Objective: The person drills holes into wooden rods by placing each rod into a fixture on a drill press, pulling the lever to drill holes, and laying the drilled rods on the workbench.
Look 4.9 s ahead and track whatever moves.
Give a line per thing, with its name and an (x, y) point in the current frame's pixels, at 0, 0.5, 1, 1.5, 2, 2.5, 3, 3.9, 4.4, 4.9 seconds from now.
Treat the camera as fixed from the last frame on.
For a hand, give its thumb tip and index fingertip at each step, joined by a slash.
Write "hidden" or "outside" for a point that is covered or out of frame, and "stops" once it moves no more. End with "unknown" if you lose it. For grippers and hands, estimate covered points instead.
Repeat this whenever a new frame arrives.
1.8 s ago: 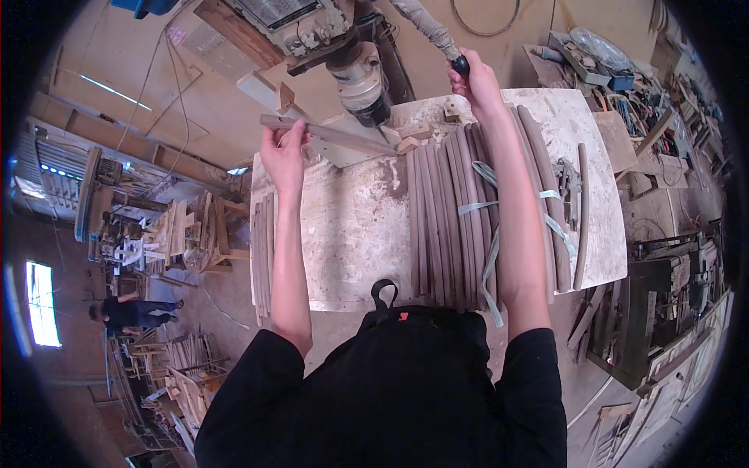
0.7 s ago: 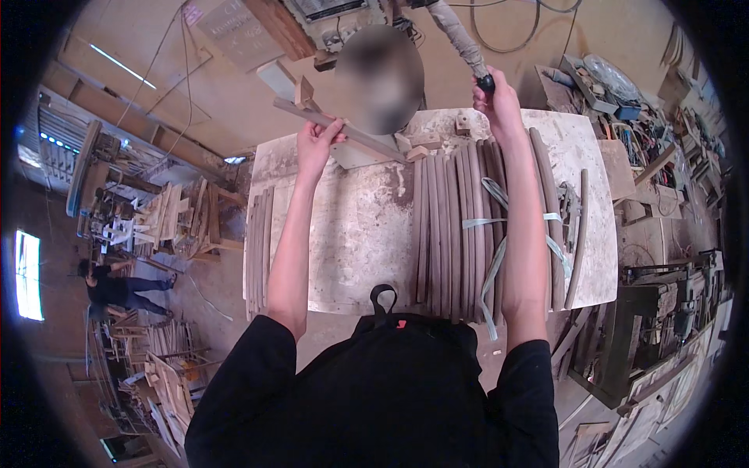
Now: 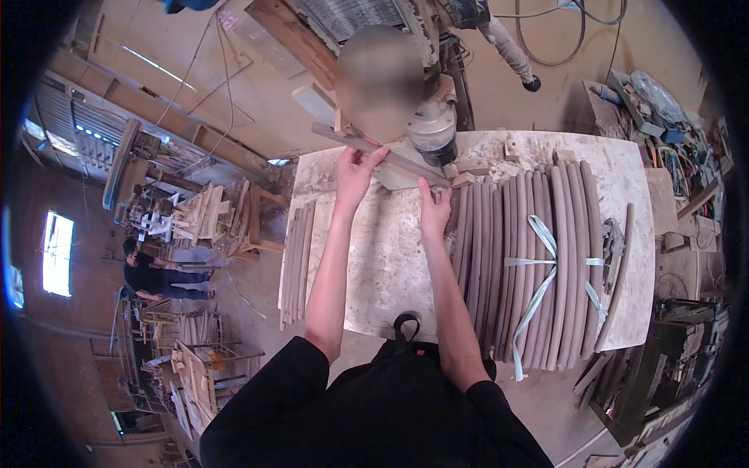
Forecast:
curved brown wooden rod: (386, 156) (386, 159) (392, 157) (396, 154) (399, 155) (398, 156) (399, 152) (417, 187) hidden hidden
left hand: (387, 150)/(381, 144) (384, 154)/(381, 146) (381, 146)/(382, 143) (388, 145)/(387, 141) (383, 140)/(384, 142) (383, 145)/(383, 144) (387, 146)/(389, 144) (382, 162)/(381, 149) (389, 197)/(390, 186) (390, 214)/(391, 195)
right hand: (423, 181)/(447, 186) (416, 179)/(448, 188) (419, 169)/(449, 185) (425, 169)/(448, 182) (431, 172)/(447, 181) (431, 173)/(439, 181) (433, 171)/(437, 182) (449, 191)/(444, 192) (449, 201)/(448, 200) (449, 206)/(446, 205)

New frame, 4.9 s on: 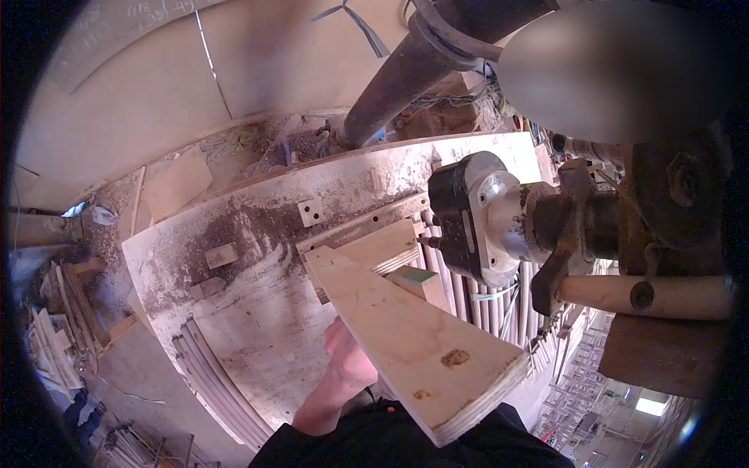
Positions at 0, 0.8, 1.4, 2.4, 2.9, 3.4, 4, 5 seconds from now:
curved brown wooden rod: hidden hidden hidden (311, 234) hidden hidden hidden (325, 247)
left hand: (389, 338)/(386, 320) (391, 339)/(397, 314) (401, 324)/(387, 304) (368, 246)/(271, 234) (619, 415)/(625, 402) (638, 414)/(645, 404) (629, 436)/(655, 434) (375, 285)/(296, 255)
right hand: (393, 263)/(375, 256) (391, 264)/(379, 256) (391, 258)/(375, 249) (344, 232)/(354, 221) unknown

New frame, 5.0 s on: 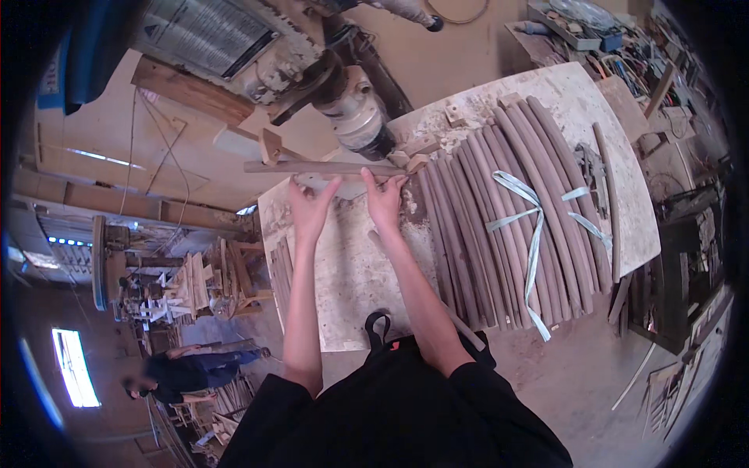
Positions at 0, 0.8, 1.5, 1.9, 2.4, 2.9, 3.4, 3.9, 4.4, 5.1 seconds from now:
left hand: (339, 181)/(309, 170) (347, 168)/(302, 161) (353, 168)/(302, 172) (370, 165)/(320, 174) (352, 169)/(306, 182) (360, 168)/(319, 178) (350, 174)/(315, 177) (311, 168)/(288, 156) (316, 167)/(287, 156) (357, 169)/(303, 181)
right hand: (364, 169)/(401, 174) (366, 172)/(398, 174) (368, 172)/(402, 175) (380, 174)/(402, 169) (379, 178)/(390, 182) (370, 176)/(407, 176) (374, 181)/(410, 177) (375, 179)/(411, 176) (369, 179)/(408, 176) (367, 175)/(406, 175)

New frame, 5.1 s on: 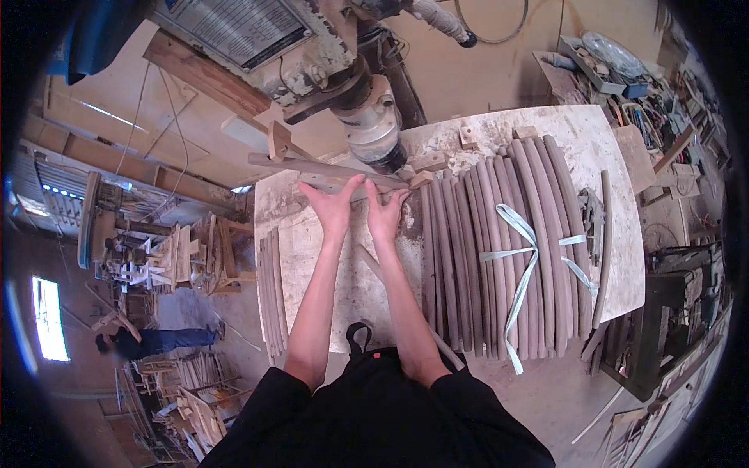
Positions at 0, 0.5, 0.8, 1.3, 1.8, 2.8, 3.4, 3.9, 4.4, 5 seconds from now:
curved brown wooden rod: (336, 172) (332, 173) (333, 172) (340, 169) (338, 172) (337, 171) (351, 160) (348, 161) (350, 159) (347, 164)
wrapped drill press lever with black knob: (442, 20) (442, 20) (442, 20) (442, 20) (460, 16) hidden hidden outside outside outside
left hand: (360, 176)/(303, 178) (362, 178)/(305, 181) (365, 176)/(314, 179) (373, 176)/(318, 176) (373, 180)/(316, 181) (370, 182)/(315, 183) (380, 175)/(321, 177) stops
right hand: (369, 183)/(407, 188) (368, 184)/(400, 188) (371, 182)/(402, 187) (466, 168)/(452, 174) outside/(459, 0) outside outside unknown

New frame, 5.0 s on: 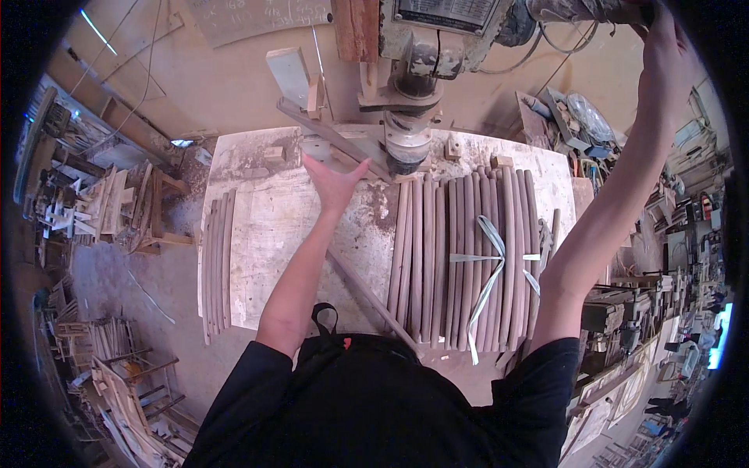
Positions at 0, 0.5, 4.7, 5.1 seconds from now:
curved brown wooden rod: (339, 142) (337, 143) (322, 137) (346, 141)
wrapped drill press lever with black knob: (591, 8) (593, 30) (574, 51) (599, 70)

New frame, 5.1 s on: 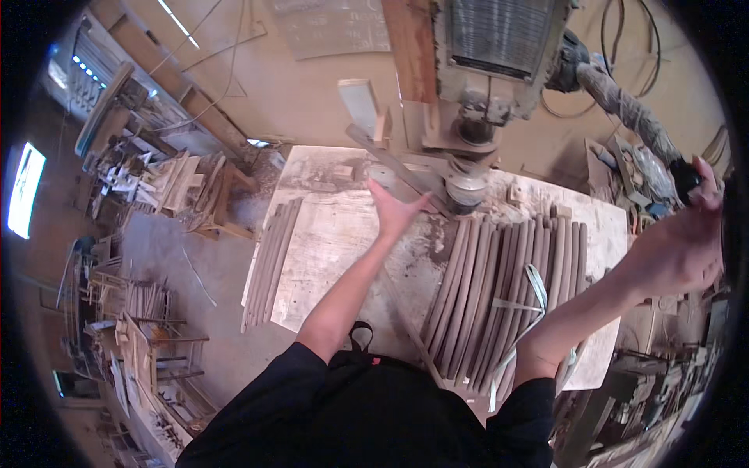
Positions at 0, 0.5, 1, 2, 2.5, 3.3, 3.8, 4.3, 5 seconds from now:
curved brown wooden rod: (400, 171) (386, 173) (369, 174) (372, 265) (357, 283) (286, 267) (280, 269) (278, 262) (263, 292)
curved brown wooden rod: (408, 326) (408, 326) (408, 326) (408, 326) (408, 326) (386, 316) (386, 314) (389, 314) (331, 327)
wrapped drill press lever with black knob: (632, 113) (620, 112) (569, 19) (558, 124) (550, 109) stops
left hand: (422, 194)/(362, 177) (412, 194)/(365, 173) (418, 193)/(367, 170) (337, 280)/(338, 280) (320, 329)/(320, 310) (279, 330)/(270, 329) (275, 332)/(268, 330) (274, 319)/(274, 324) (305, 298)/(322, 290)
right hand: (719, 211)/(701, 180) (667, 163)/(701, 170) outside/(595, 0) (570, 158)/(549, 165) (426, 299)/(427, 304) (390, 332)/(395, 320) (391, 330)/(396, 319) (387, 325)/(394, 314) (358, 349)/(350, 336)

